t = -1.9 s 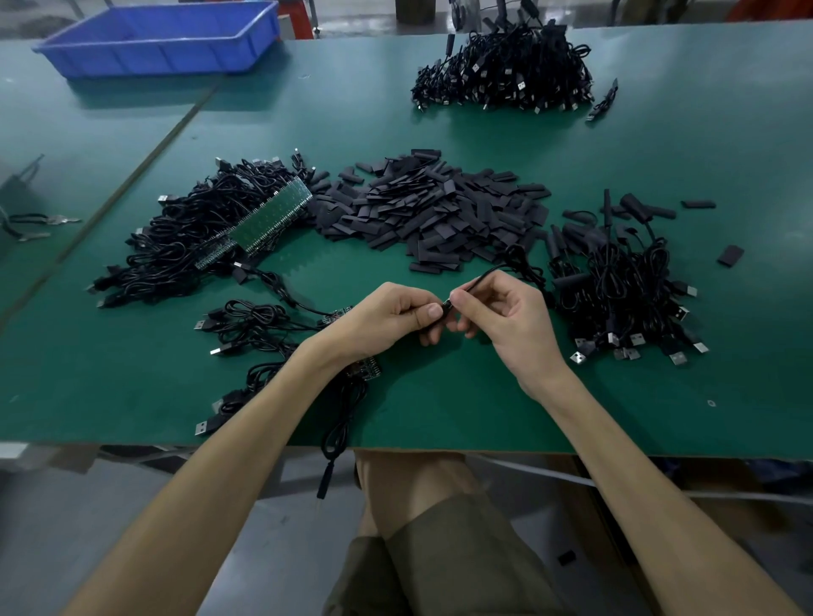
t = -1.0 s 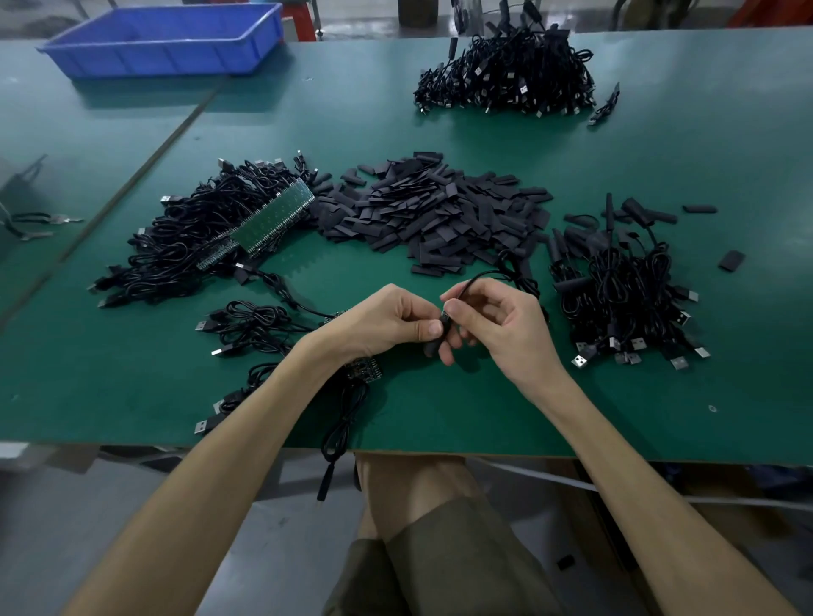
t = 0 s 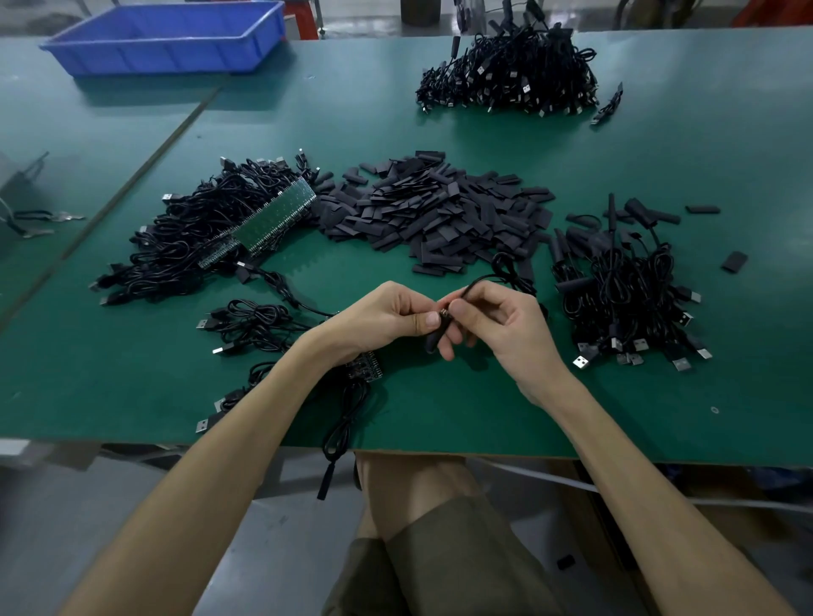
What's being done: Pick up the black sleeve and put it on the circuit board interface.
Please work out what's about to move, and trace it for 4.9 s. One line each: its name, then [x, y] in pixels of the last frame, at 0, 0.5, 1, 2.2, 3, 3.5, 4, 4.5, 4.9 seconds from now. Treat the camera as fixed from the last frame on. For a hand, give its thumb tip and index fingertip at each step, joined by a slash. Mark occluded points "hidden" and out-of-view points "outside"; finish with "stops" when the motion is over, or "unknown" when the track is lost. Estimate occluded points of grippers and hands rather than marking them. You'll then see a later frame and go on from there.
black USB cable with small circuit board: [508, 271] [508, 271] [505, 269] [511, 265] [512, 263] [465, 298] [585, 150] [614, 252] [617, 267]
flat black sleeve: [437, 334] [436, 329] [436, 326] [451, 306] [452, 311] [469, 358] [619, 212] [614, 322] [614, 322]
left hand: [443, 316]/[450, 336] [444, 312]/[452, 331] [441, 315]/[449, 333] [440, 305]/[462, 303] [446, 316]/[455, 326] [478, 268]/[467, 311] [581, 169]/[589, 179] [641, 259]/[585, 272] [496, 230]/[497, 227]
right hand: [453, 303]/[446, 309] [455, 299]/[450, 308] [451, 308]/[450, 313] [472, 285]/[464, 300] [471, 289]/[465, 301] [456, 319]/[466, 335] [476, 287]/[458, 293] [462, 296]/[453, 295] [466, 296]/[458, 299]

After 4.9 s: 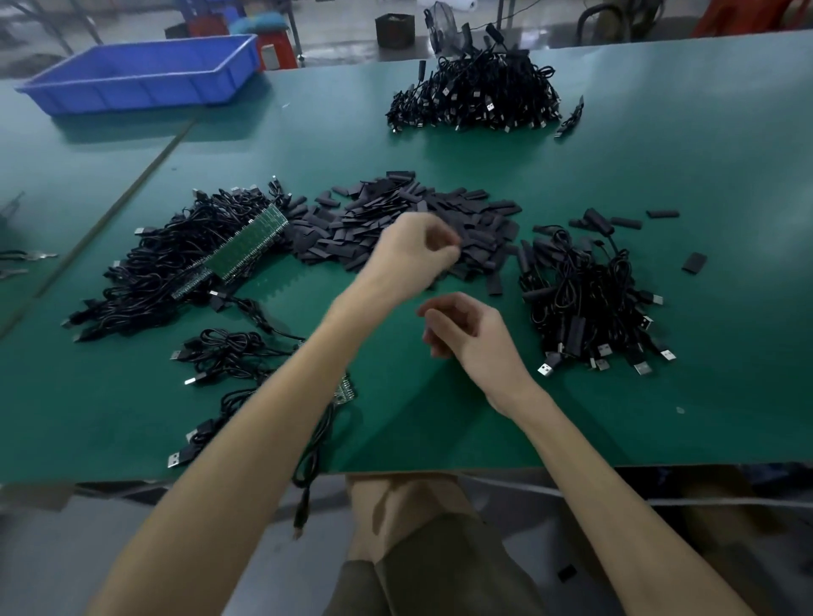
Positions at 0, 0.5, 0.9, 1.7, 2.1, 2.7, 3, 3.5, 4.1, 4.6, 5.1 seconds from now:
circuit board strip with attached black cables: [277, 384] [275, 392] [331, 387] [368, 386] [368, 380] [372, 383] [372, 383] [366, 384] [227, 352] [235, 359] [235, 359]
black USB cable with small circuit board: hidden hidden hidden hidden [361, 277] [432, 328] [435, 338] [461, 329] [455, 338] [440, 340] [441, 347]
left hand: [455, 250]/[457, 247] [330, 350]/[315, 336] [390, 320]/[381, 311] [414, 315]/[410, 310] [399, 247]/[389, 244] [421, 277]/[430, 282] [424, 284]/[432, 283] [445, 384]/[432, 327] [318, 315]/[336, 296] [415, 273]/[418, 260] [406, 287]/[402, 277]
right hand: [431, 316]/[422, 320] [427, 318]/[417, 319] [402, 331]/[400, 328] [420, 329]/[436, 339] [409, 324]/[411, 306] [457, 277]/[432, 299] [432, 294]/[410, 306] [457, 282]/[442, 308] [455, 287]/[434, 306] [441, 294]/[431, 304] [425, 303]/[429, 301]

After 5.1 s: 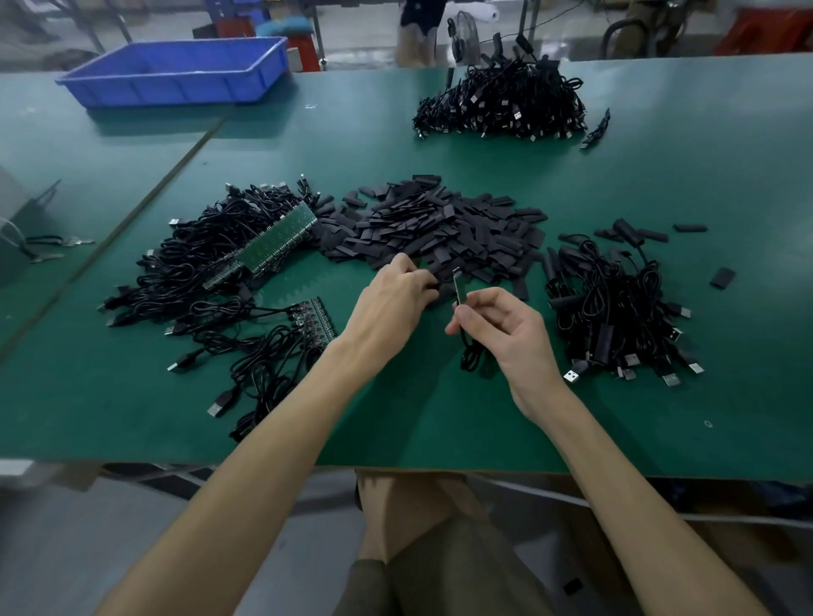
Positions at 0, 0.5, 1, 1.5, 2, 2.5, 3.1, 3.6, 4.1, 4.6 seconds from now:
black USB cable with small circuit board: [471, 349] [474, 351] [470, 354] [487, 364] [489, 366] [486, 362] [483, 369] [483, 369] [479, 343] [477, 342]
flat black sleeve: hidden [449, 292] [427, 294] [410, 300] [412, 307] [410, 315] [407, 317] [421, 327] [415, 334] [412, 346]
left hand: [434, 289]/[429, 279] [450, 297]/[435, 288] [423, 296]/[424, 288] [404, 303]/[409, 296] [407, 314]/[415, 298] [394, 314]/[412, 307] [386, 317]/[410, 311] [404, 330]/[424, 323] [411, 326]/[417, 350] [417, 341]/[425, 357]
right hand: [458, 305]/[462, 304] [463, 309]/[466, 305] [450, 315]/[448, 305] [450, 324]/[458, 323] [446, 333]/[454, 334] [442, 341]/[449, 339] [440, 334]/[447, 337] [438, 334]/[442, 341] [433, 339]/[435, 327] [431, 339]/[435, 337]

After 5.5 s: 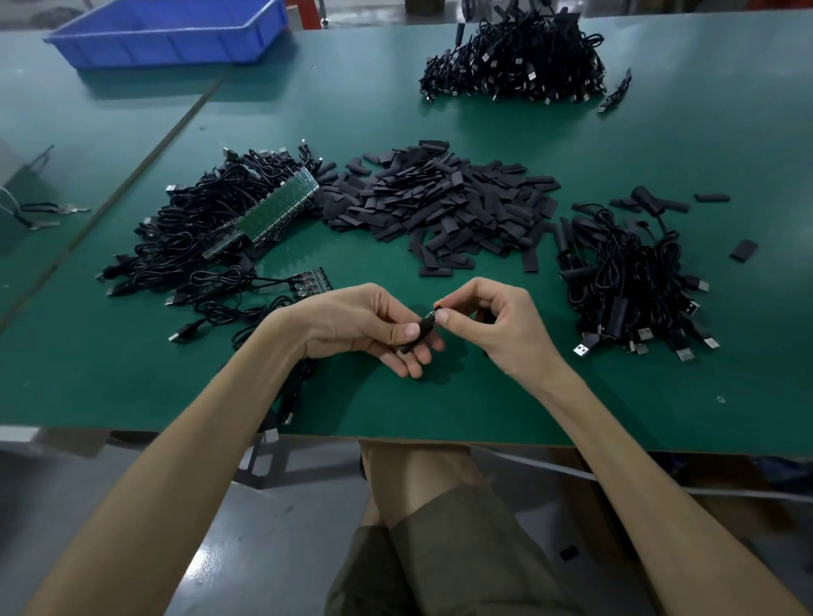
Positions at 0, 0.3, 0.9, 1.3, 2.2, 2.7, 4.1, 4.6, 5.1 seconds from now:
black USB cable with small circuit board: [485, 316] [484, 318] [482, 318] [479, 319] [483, 324] [478, 330] [481, 323] [481, 329] [479, 336]
flat black sleeve: [417, 334] [417, 336] [417, 339] [418, 339] [415, 341] [412, 342] [417, 323] [421, 304] [421, 299]
left hand: [420, 335]/[437, 347] [420, 336]/[439, 346] [423, 340]/[438, 351] [426, 342]/[437, 350] [424, 337]/[433, 351] [422, 338]/[434, 349] [414, 326]/[429, 328] [400, 301]/[427, 300] [399, 294]/[423, 291]
right hand: [438, 316]/[442, 312] [437, 319]/[441, 316] [437, 323]/[441, 320] [436, 322]/[440, 321] [436, 331]/[430, 325] [431, 338]/[426, 329] [438, 327]/[436, 323] [446, 314]/[447, 305] [444, 316]/[446, 309]

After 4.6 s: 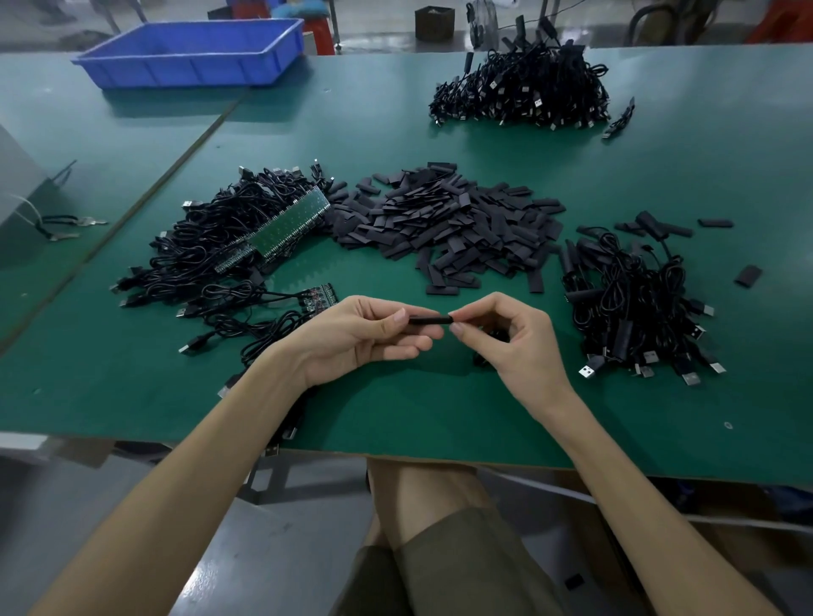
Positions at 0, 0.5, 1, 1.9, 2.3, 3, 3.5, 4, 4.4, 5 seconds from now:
circuit board strip with attached black cables: [276, 331] [276, 331] [276, 331] [276, 331] [276, 331] [276, 331] [276, 331] [276, 331] [276, 331] [340, 358]
black USB cable with small circuit board: [488, 345] [485, 352] [483, 355] [484, 358] [486, 352] [479, 288] [533, 258] [621, 282] hidden hidden
flat black sleeve: [428, 320] [429, 315] [430, 315] [431, 314] [442, 293] [490, 225] [558, 155] hidden hidden hidden
left hand: [408, 316]/[434, 316] [408, 309]/[431, 307] [414, 311]/[438, 306] [414, 304]/[432, 306] [437, 309]/[451, 293] [481, 214]/[494, 225] [538, 229]/[531, 225] [639, 257]/[628, 252] [404, 271]/[402, 262] [397, 291]/[400, 286]
right hand: [453, 330]/[454, 322] [451, 332]/[453, 325] [450, 333]/[452, 326] [450, 333]/[453, 329] [458, 317]/[465, 308] [472, 294]/[460, 302] [481, 294]/[489, 276] [483, 323]/[492, 331] [466, 310]/[465, 303] [447, 323]/[446, 314]

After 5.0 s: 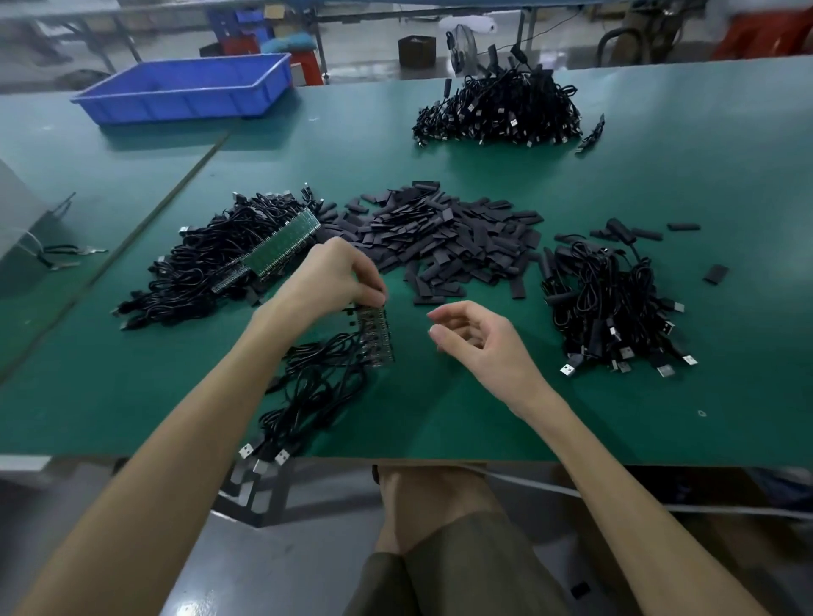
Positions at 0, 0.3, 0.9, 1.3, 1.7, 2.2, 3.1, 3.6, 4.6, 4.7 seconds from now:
circuit board strip with attached black cables: [330, 368] [384, 363] [395, 366] [396, 367] [396, 368] [391, 366] [400, 366] [384, 360] stops
black USB cable with small circuit board: hidden hidden hidden hidden hidden [448, 255] [453, 360] [460, 354] [473, 384] [473, 386]
flat black sleeve: hidden hidden hidden hidden hidden hidden hidden [414, 282] [457, 294] [453, 294]
left hand: [383, 303]/[385, 298] [436, 308]/[440, 301] [442, 314]/[448, 309] [441, 317]/[452, 311] [441, 312]/[447, 305] [431, 176]/[441, 176] [472, 276]/[475, 262] [420, 283]/[412, 270] [444, 287]/[449, 283] [447, 288]/[451, 283]
right hand: [431, 331]/[430, 322] [437, 324]/[439, 330] [445, 332]/[460, 347] [445, 335]/[461, 349] [445, 330]/[456, 345] [434, 325]/[444, 288] [485, 284]/[459, 303] [511, 281]/[486, 289] [475, 297]/[468, 314] [470, 298]/[467, 316]

